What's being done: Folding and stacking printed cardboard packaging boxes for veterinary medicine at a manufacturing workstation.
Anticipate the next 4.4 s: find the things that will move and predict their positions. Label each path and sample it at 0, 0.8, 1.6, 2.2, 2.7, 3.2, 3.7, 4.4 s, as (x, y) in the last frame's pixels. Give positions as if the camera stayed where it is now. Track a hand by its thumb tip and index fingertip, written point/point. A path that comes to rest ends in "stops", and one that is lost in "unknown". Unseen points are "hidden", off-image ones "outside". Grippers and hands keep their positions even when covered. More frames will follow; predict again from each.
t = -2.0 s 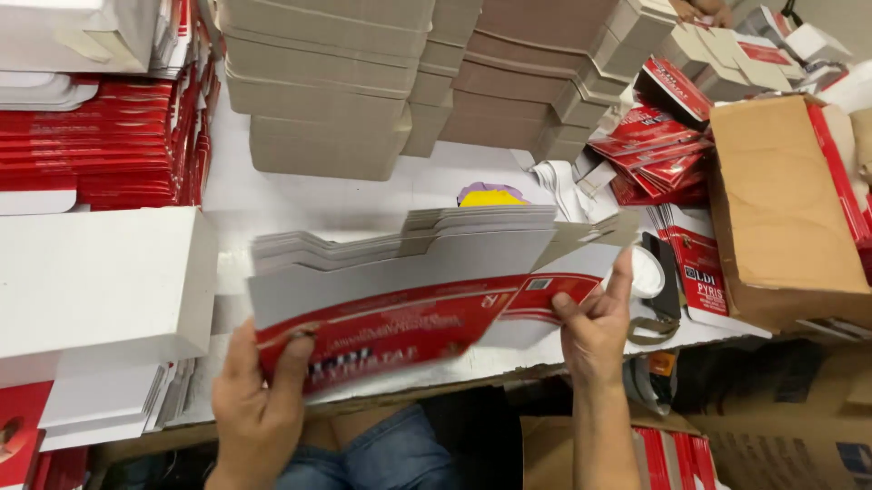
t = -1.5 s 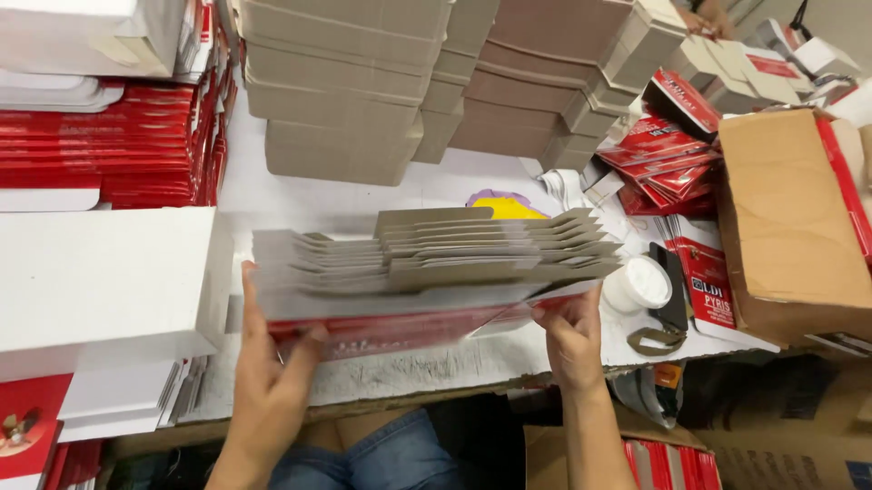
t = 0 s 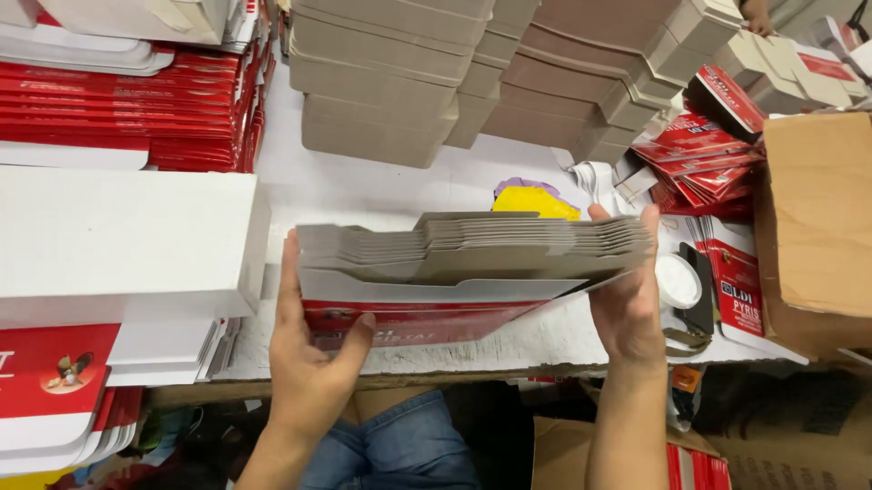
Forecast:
thin stack of red and white flat cartons: (456, 279) (458, 273) (455, 308) (451, 315) (422, 330) (424, 335) (424, 338) (447, 332)
left hand: (370, 320)/(287, 233) (352, 299)/(341, 273) (341, 290)/(340, 262) (351, 294)/(348, 270) (491, 354)/(475, 291) (485, 314)/(487, 295) (491, 371)/(483, 297) (380, 375)/(387, 362)
right hand: (620, 284)/(641, 208) (562, 288)/(607, 243) (590, 296)/(660, 236) (579, 296)/(636, 240) (509, 299)/(541, 259) (514, 302)/(543, 264) (517, 304)/(551, 264) (551, 310)/(581, 279)

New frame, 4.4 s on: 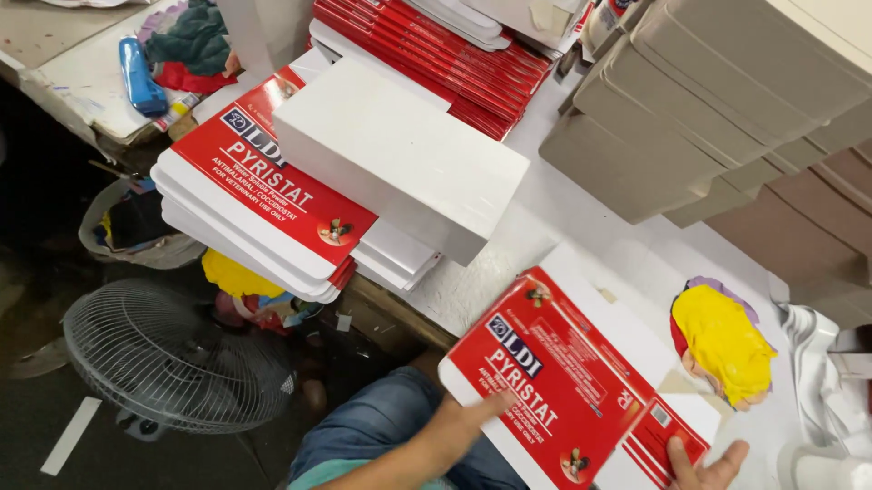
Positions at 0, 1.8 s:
white rectangular block: (402, 157) (479, 167)
right hand: (677, 439)/(735, 432) (473, 212)/(552, 80)

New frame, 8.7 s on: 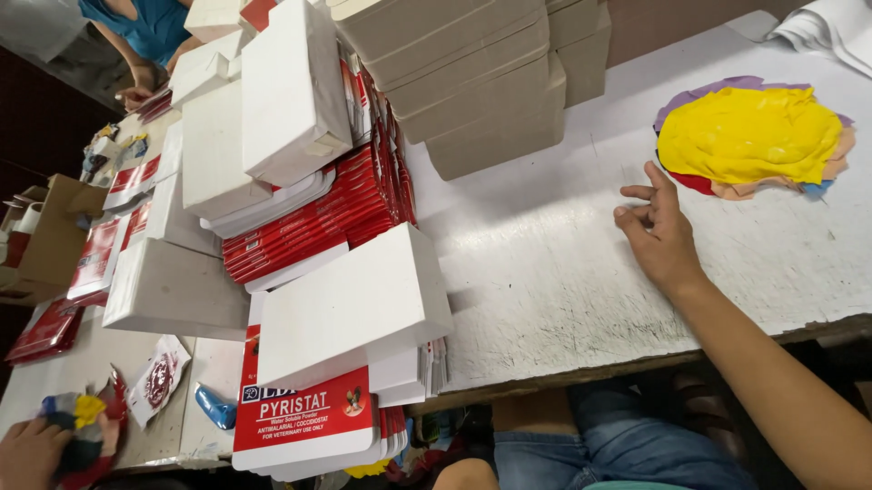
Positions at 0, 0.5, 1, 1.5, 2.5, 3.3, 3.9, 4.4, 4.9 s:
thick stack of red and white flat cartons: (327, 402) (327, 402) (327, 402) (327, 402) (327, 402) (340, 386) (395, 400) (436, 440) (416, 395)
white rectangular block: (354, 306) (354, 306) (354, 306) (354, 306) (351, 330) (585, 257) (498, 356) stops
left hand: (70, 443)/(77, 428) (63, 442)/(60, 446) (60, 447)/(56, 447) unknown
right hand: (618, 215)/(649, 165) (623, 217)/(649, 170) (621, 216)/(643, 171) (619, 214)/(639, 171) (371, 375)/(286, 304) (588, 274)/(571, 173) (443, 282)/(466, 243) (468, 313)/(470, 269) (564, 305)/(545, 263)

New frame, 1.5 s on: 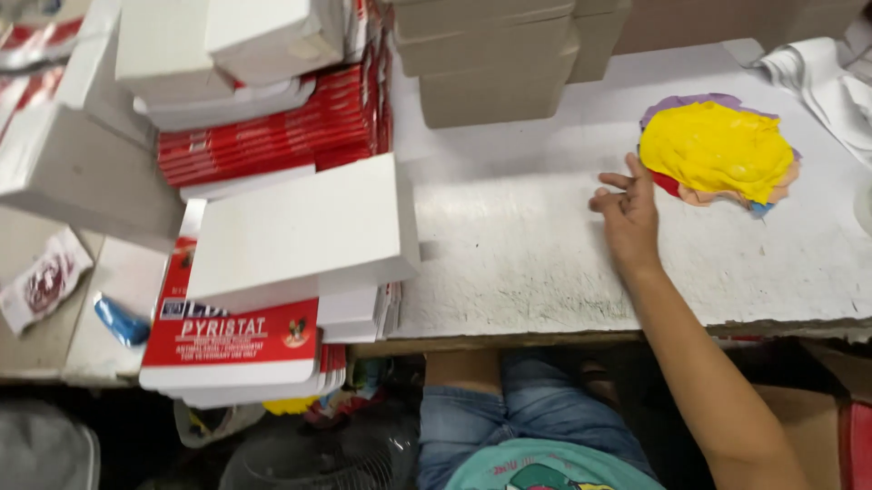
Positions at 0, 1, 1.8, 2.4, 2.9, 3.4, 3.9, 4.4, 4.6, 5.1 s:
thick stack of red and white flat cartons: (259, 327) (259, 327) (289, 316) (348, 337) (389, 379) (385, 328) (394, 258) (397, 223) (379, 196) (420, 335)
white rectangular block: (302, 231) (321, 255) (590, 218) (565, 271) stops
right hand: (602, 194)/(629, 157) (335, 306)/(250, 214) (566, 244)/(574, 141) (421, 226)/(447, 194) (445, 260)/(448, 220) (547, 265)/(530, 225) (544, 297)/(504, 221) (519, 255)/(510, 214) (512, 232)/(514, 181) (503, 288)/(511, 239)

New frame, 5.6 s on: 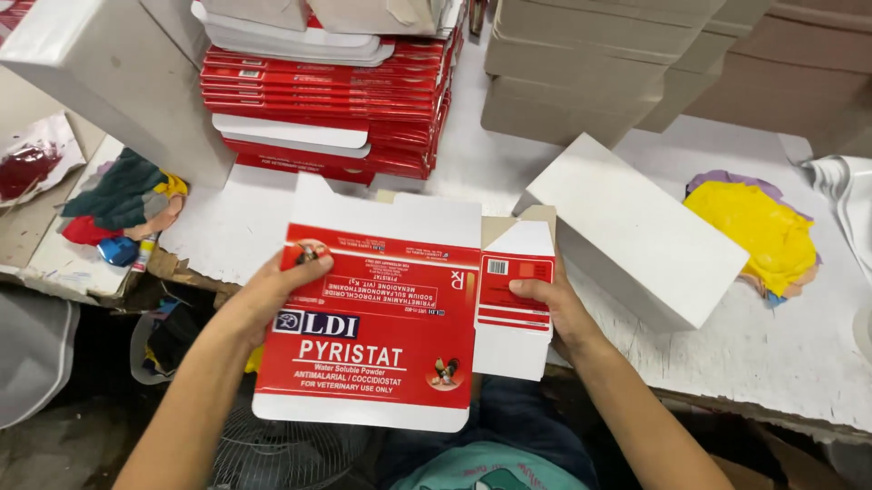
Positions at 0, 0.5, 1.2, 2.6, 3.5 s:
thick stack of red and white flat cartons: (402, 310) (345, 318) (406, 353) (405, 353) (422, 359)
white rectangular block: (634, 231) (634, 231) hidden (617, 224) (559, 68)
small batch of red and white flat cartons: hidden (506, 291) (694, 170) hidden hidden
left hand: (324, 258)/(320, 258) (243, 340)/(235, 329) (318, 342)/(323, 328) (324, 395)/(339, 372) (348, 409)/(351, 378)
right hand: (514, 284)/(532, 235) (510, 281)/(544, 245) (787, 254)/(834, 173) (557, 233)/(600, 133) (496, 130)/outside

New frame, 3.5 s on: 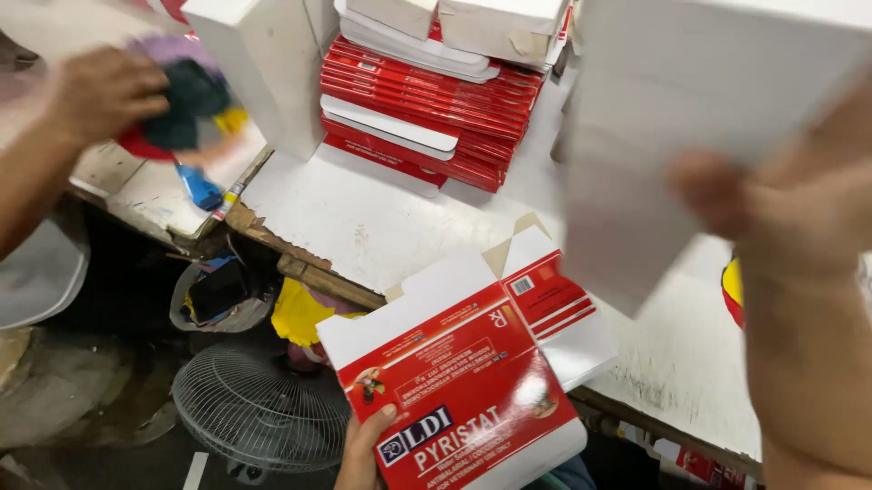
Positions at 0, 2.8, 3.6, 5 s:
thick stack of red and white flat cartons: (463, 374) (477, 401) (650, 273) (772, 319)
white rectangular block: (695, 136) (361, 212) stops
left hand: (389, 405)/(390, 377) (380, 444)/(375, 415) (546, 302)/(545, 262) (762, 257)/(737, 270)
right hand: (631, 176)/(831, 27) (630, 357)/(640, 298) (757, 385)/(777, 327) outside

